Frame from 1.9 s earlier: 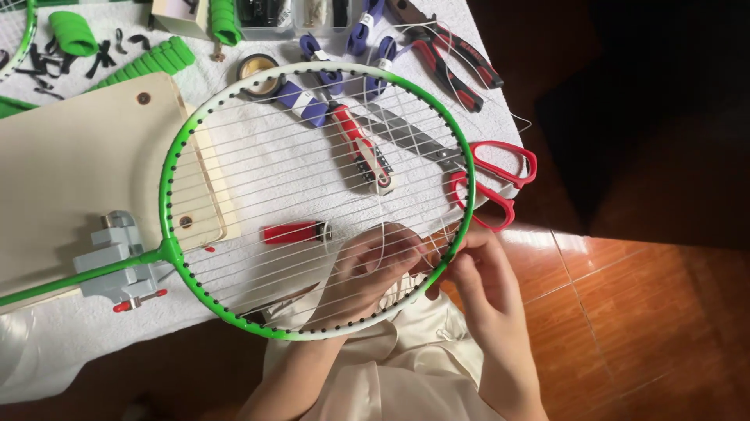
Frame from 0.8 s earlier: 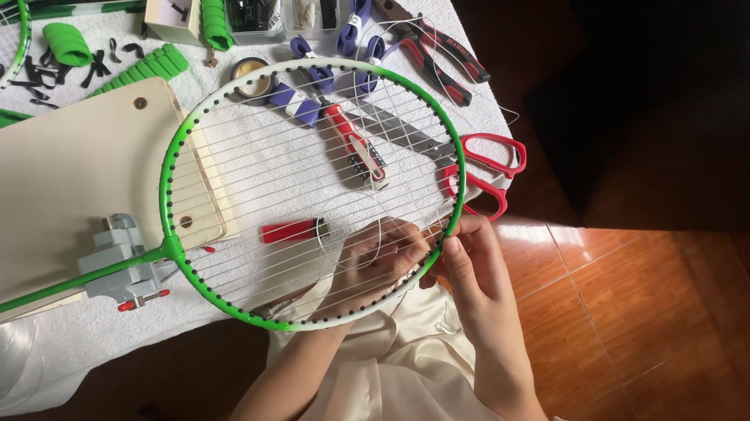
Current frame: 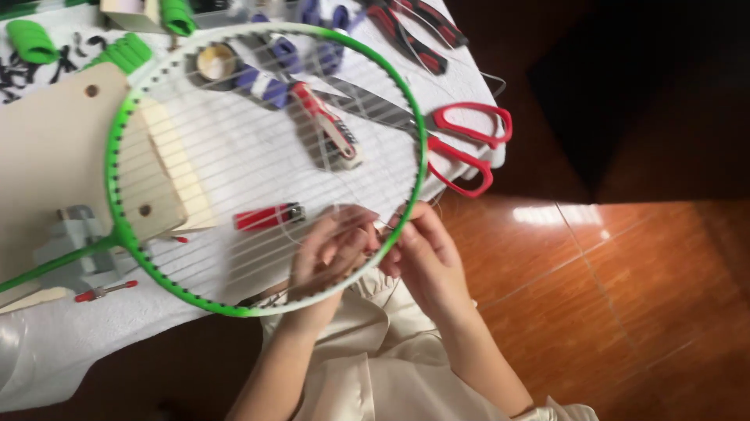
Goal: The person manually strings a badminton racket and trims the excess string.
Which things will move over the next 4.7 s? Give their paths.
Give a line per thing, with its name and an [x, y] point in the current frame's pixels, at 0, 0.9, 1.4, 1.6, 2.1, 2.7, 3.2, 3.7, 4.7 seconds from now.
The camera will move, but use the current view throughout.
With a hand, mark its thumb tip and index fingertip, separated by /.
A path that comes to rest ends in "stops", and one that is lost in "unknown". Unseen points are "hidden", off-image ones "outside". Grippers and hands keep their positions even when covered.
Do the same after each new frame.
white racket string: [352, 213] [361, 227] [355, 235] [351, 227] [326, 230] [324, 235] [362, 253] [372, 246] [374, 246]
left hand: [365, 238]/[371, 220] [374, 226]/[373, 225] [383, 240]/[384, 224] [378, 277]/[375, 234] [321, 291]/[333, 294] [310, 309]/[324, 316] [342, 271]/[327, 246] [348, 246]/[350, 233] [375, 259]/[392, 241]
right hand: [410, 228]/[401, 223] [382, 272]/[415, 198] [417, 248]/[423, 199] [408, 215]/[395, 215] [388, 204]/[387, 214] [390, 213]/[392, 217] [369, 256]/[374, 253] [417, 234]/[422, 227] [421, 235]/[404, 204]

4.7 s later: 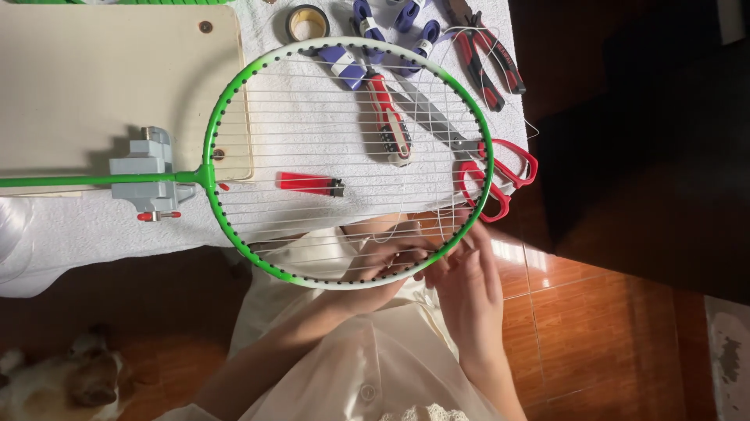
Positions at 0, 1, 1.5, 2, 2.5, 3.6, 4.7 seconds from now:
white racket string: [422, 248] [414, 251] [414, 249] [415, 260] [412, 260] [419, 249] [414, 253]
left hand: [420, 259]/[438, 248] [384, 265]/[377, 297] [389, 268]/[380, 294] [394, 296]/[391, 271] [384, 293]/[382, 272] [386, 255]/[406, 213] [380, 260]/[397, 243]
right hand: [471, 252]/[457, 219] [480, 236]/[428, 261] [470, 243]/[435, 260] [439, 267]/[436, 261] [438, 263]/[436, 262] [449, 253]/[444, 249] [427, 259]/[438, 256]

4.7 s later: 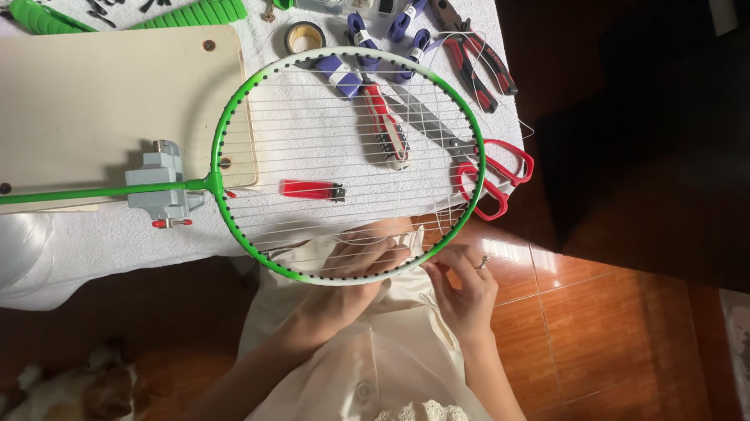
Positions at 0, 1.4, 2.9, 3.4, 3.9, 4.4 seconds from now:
white racket string: [416, 255] [444, 275] [362, 252] [379, 206] [374, 209] [371, 209]
left hand: [383, 264]/[399, 246] [407, 243]/[411, 222] [347, 324]/[354, 326] [356, 281]/[365, 296] [360, 280]/[368, 294] [410, 287]/[414, 274]
right hand: [429, 260]/[439, 257] [501, 237]/[506, 231] [367, 265]/[350, 239] [428, 205]/[423, 194] [430, 229]/[410, 212] [431, 236]/[403, 213]

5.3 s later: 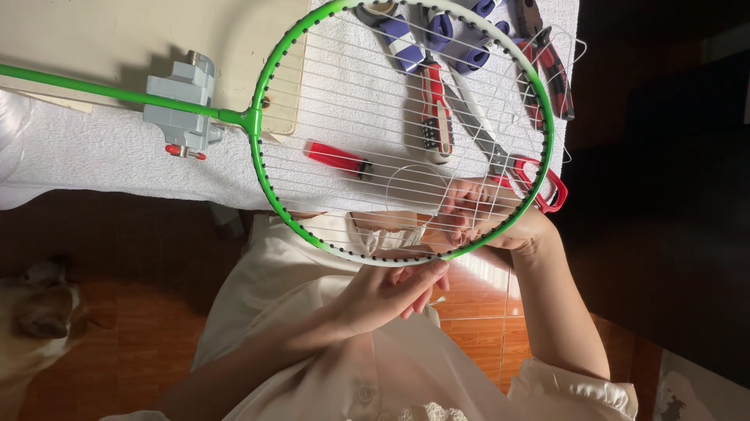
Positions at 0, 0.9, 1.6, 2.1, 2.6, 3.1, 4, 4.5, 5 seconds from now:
left hand: [438, 269]/[443, 286] [438, 269]/[445, 281] [438, 268]/[437, 288] [439, 271]/[439, 288] [437, 269]/[433, 293] [439, 267]/[434, 292] [438, 268]/[429, 294] [437, 269]/[432, 291] [427, 285]/[441, 267]
right hand: [470, 238]/[450, 208] [449, 207]/[464, 231] [462, 243]/[462, 243] [477, 245]/[462, 231] [473, 253]/[460, 244] [469, 234]/[463, 241] [468, 243]/[462, 247] [465, 220]/[455, 236] [477, 246]/[458, 252]

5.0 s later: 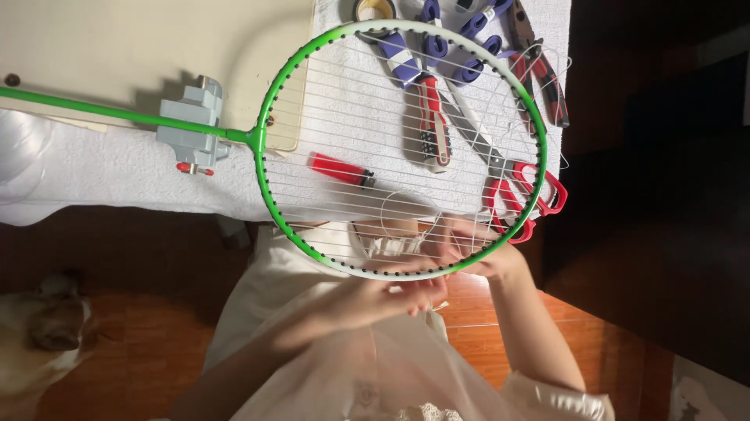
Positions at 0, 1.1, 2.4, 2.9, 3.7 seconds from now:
white racket string: [412, 222] [449, 233] [445, 236] [445, 237] [422, 239]
left hand: [426, 291]/[440, 273] [465, 256]/[474, 249] [465, 256]/[470, 251] [465, 260]/[471, 253] [438, 328]/[436, 305]
right hand: [475, 251]/[457, 258] [494, 254]/[483, 253] [496, 255]/[480, 255] [495, 254]/[479, 241] [464, 239]/[456, 240]

